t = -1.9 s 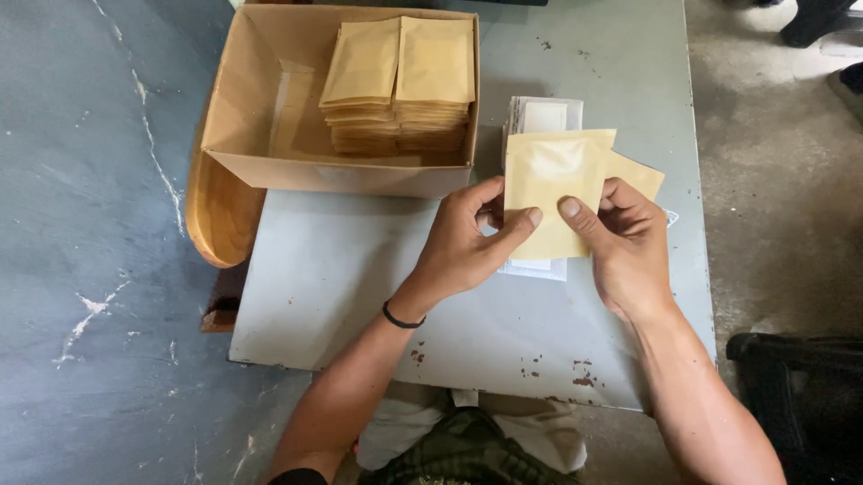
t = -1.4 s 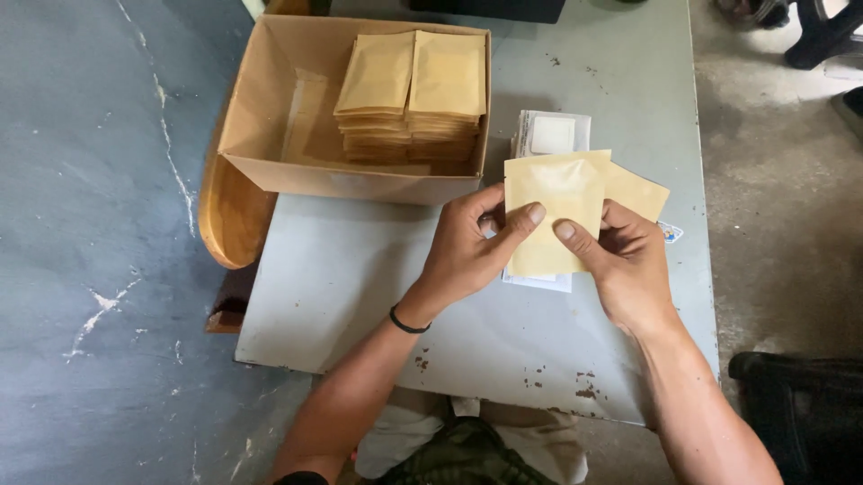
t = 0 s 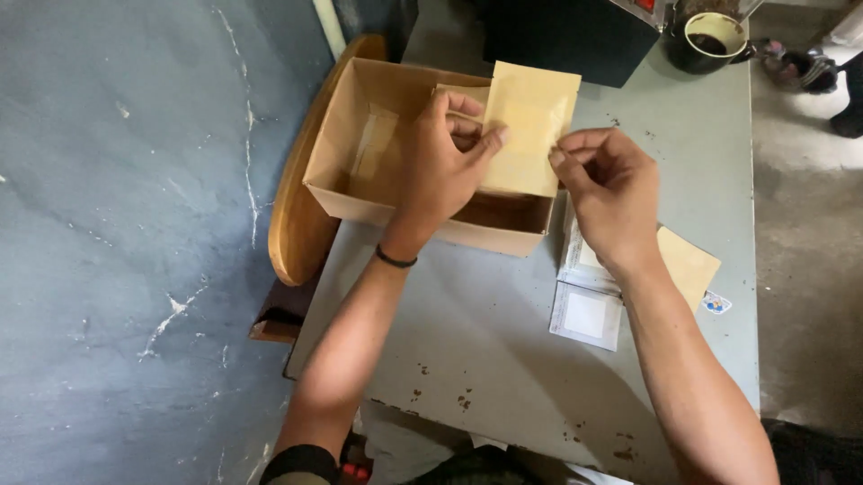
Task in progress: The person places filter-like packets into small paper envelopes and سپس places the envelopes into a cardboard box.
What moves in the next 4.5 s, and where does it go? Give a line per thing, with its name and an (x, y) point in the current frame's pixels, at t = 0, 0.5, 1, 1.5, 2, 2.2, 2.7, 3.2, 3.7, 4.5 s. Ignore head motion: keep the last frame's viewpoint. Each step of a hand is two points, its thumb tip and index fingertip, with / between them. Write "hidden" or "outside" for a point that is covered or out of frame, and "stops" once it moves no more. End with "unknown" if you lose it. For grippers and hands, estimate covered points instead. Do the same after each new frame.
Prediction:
left hand: (504, 128)/(477, 114) (508, 134)/(506, 127) (519, 156)/(509, 128) (542, 155)/(530, 164) (634, 271)/(647, 272) (646, 293)/(652, 300) (634, 286)/(644, 288) (630, 283)/(641, 287) stops
right hand: (556, 156)/(562, 148) (555, 140)/(548, 138) (546, 138)/(540, 130) (572, 171)/(581, 178) (683, 287)/(674, 273) (651, 323)/(661, 307) (669, 313)/(658, 316) (660, 311)/(652, 307) (671, 310)/(653, 316) (669, 307)/(656, 310)

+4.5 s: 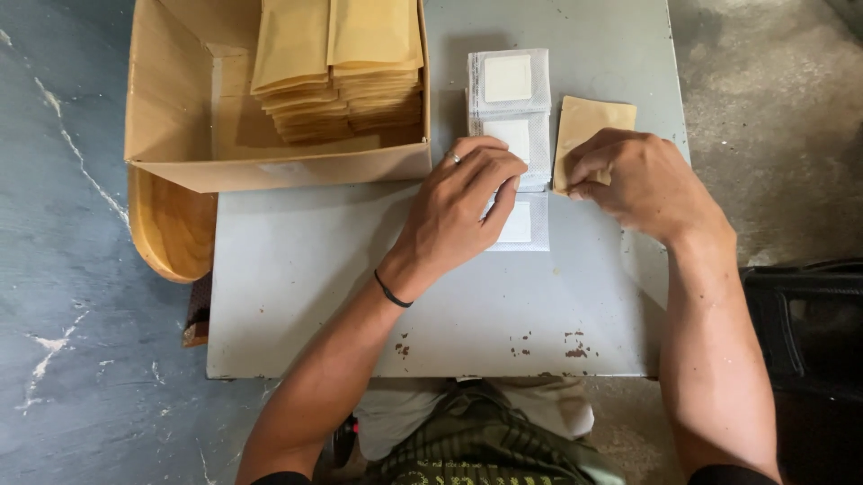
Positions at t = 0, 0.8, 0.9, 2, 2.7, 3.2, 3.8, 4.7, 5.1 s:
kraft paper envelope: (592, 135) (560, 119) (548, 137) (518, 144) (510, 132) (512, 136) (505, 126) (496, 107) (427, 139)
left hand: (511, 173)/(521, 173) (473, 143)/(463, 93) (456, 133)/(430, 67) (431, 137)/(413, 169) (427, 132)/(423, 151) (431, 138)/(428, 156) (416, 125)/(424, 143) (375, 113)/(390, 58) (405, 117)/(475, 104)
right hand: (582, 187)/(571, 195) (636, 132)/(631, 128) (624, 141)/(621, 140) (575, 150)/(587, 150) (589, 145)/(568, 132) (565, 135)/(579, 147) (569, 179)/(548, 125) (500, 217)/(508, 147) (434, 285)/(437, 196)

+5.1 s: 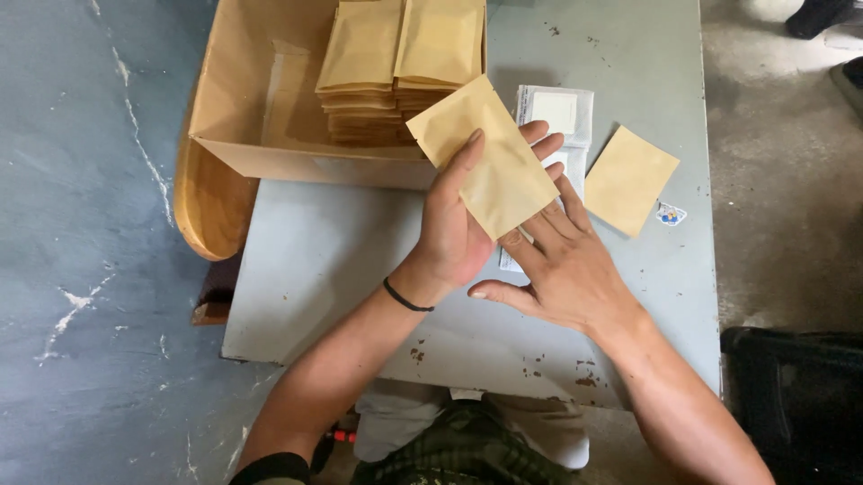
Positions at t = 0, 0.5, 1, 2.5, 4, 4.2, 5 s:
kraft paper envelope: (483, 156) (475, 155) (451, 137) (448, 133) (441, 134) stops
white filter packet: (512, 252) (512, 252) (512, 252) (524, 241) (531, 226) (530, 221) (539, 217)
left hand: (481, 133)/(542, 130) (487, 136)/(506, 112) (445, 112)/(475, 92) (444, 109)/(470, 90) (434, 110)/(463, 89) (433, 109)/(461, 87) (427, 105)/(460, 86)
right hand: (472, 293)/(486, 210) (469, 277)/(491, 216) (566, 200)/(570, 214) (541, 266)/(503, 228) (570, 255)/(499, 234) (557, 254)/(530, 252) (549, 211)/(566, 166)

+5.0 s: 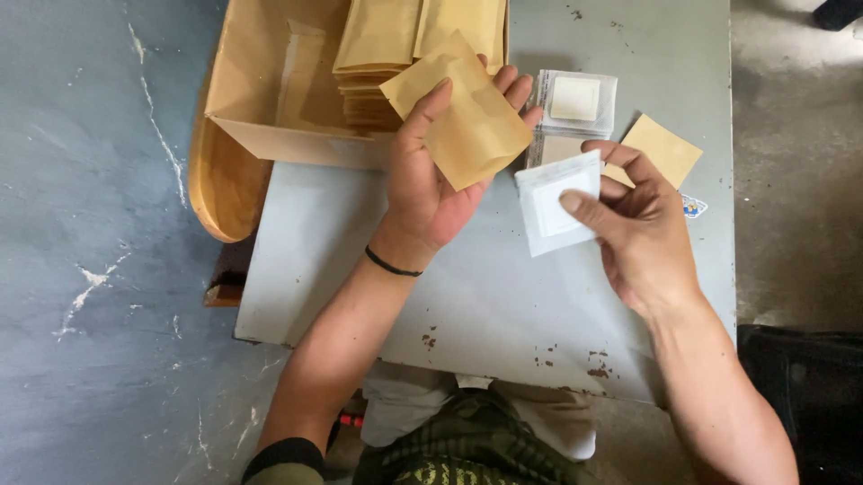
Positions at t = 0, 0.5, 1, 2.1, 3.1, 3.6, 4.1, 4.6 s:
kraft paper envelope: (457, 112) (461, 112) (469, 113) (490, 124) (509, 131) (515, 133) stops
white filter packet: (560, 203) (569, 207) (568, 211) (558, 220) (558, 229) (561, 233) (556, 233) (550, 232)
left hand: (449, 84)/(483, 65) (447, 82)/(488, 62) (461, 87)/(501, 65) (462, 92)/(521, 67) (482, 106)/(542, 67) (496, 115)/(549, 71) (496, 112)/(552, 71) (489, 105)/(556, 74)
right hand: (568, 198)/(587, 152) (572, 198)/(544, 170) (579, 197)/(557, 186) (557, 195)/(532, 195) (564, 194)/(538, 195) (572, 188)/(537, 216) (567, 200)/(545, 233) (570, 198)/(536, 194)

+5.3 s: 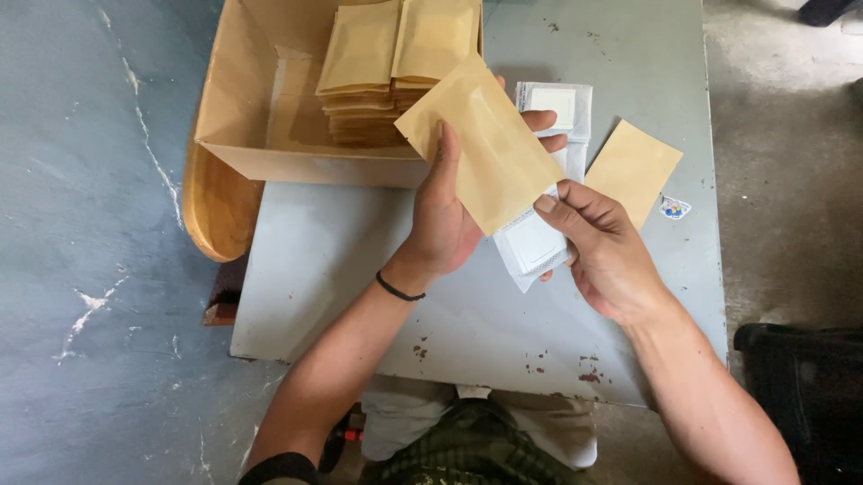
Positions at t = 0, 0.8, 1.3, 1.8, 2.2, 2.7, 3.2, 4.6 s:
kraft paper envelope: (480, 143) (484, 147) (482, 141) (483, 139) (501, 126) (494, 133) (531, 153) (540, 266)
white filter packet: (530, 237) (528, 237) (521, 234) (525, 228) (536, 218) (591, 177) (632, 163) (590, 200)
left hand: (443, 126)/(507, 81) (451, 130)/(513, 87) (463, 131)/(525, 86) (468, 132)/(534, 98) (525, 162)/(552, 144) (538, 167)/(543, 134) (440, 124)/(496, 114) (557, 229)/(525, 236)
right hand: (540, 203)/(534, 220) (536, 220)/(568, 242) (528, 237)/(519, 214) (532, 222)/(557, 194) (542, 221)/(565, 186) (588, 180)/(623, 150) (639, 150)/(657, 140) (573, 194)/(594, 152)

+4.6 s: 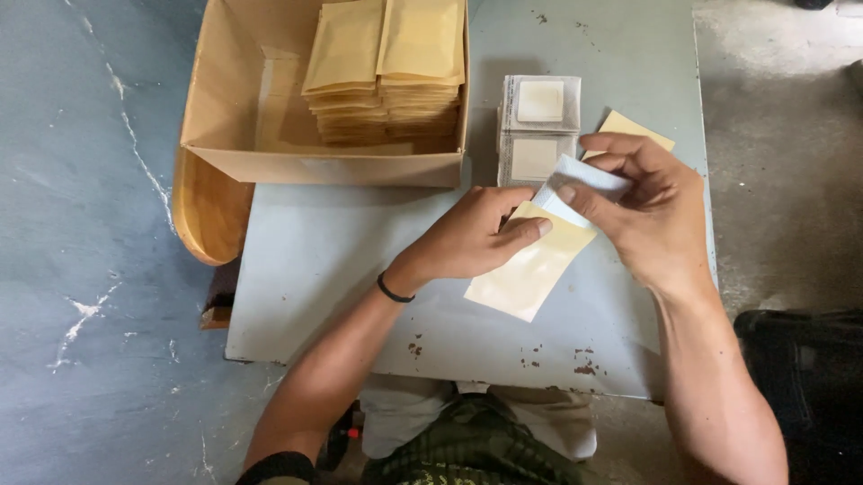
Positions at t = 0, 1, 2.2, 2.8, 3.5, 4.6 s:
kraft paper envelope: (531, 261) (512, 256) (488, 246) (482, 256) (514, 152) (504, 166)
white filter packet: (578, 194) (580, 199) (547, 171) (547, 182) (619, 137) (583, 170)
left hand: (547, 224)/(515, 232) (542, 216)/(497, 223) (526, 192)/(490, 206) (518, 188)/(519, 191) (478, 136)/(503, 117) (466, 130)/(426, 160)
right hand: (562, 188)/(582, 145) (568, 181)/(577, 180) (551, 190)/(553, 178) (534, 203)/(550, 195) (605, 154)/(613, 138) (581, 176)/(582, 170)

